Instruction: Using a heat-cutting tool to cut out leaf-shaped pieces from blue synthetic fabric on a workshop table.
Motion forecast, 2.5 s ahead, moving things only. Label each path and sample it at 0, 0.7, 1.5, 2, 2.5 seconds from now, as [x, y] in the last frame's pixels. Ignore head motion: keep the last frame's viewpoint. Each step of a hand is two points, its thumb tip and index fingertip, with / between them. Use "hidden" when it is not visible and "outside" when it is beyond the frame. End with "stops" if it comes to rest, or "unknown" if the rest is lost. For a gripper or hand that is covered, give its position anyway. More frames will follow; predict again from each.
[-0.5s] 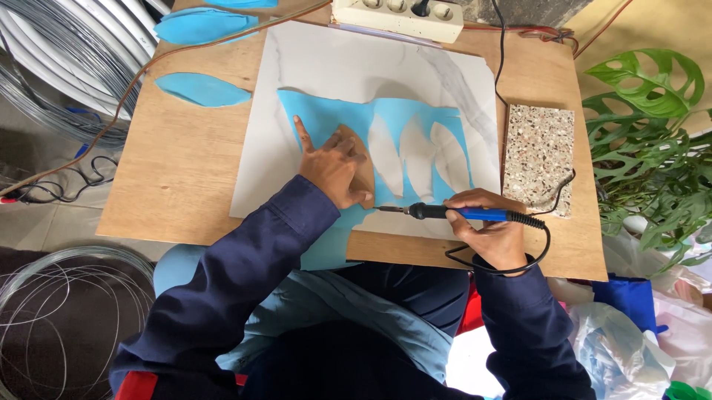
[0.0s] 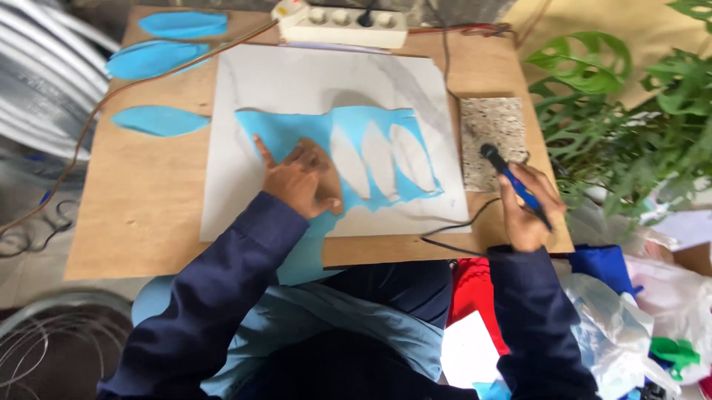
blue and black soldering iron: [512, 180] [495, 172] stops
right hand: [499, 177]/[506, 171] [514, 192]/[490, 171] [356, 198]/[358, 185] [345, 192]/[354, 185] [346, 175]/[349, 182]

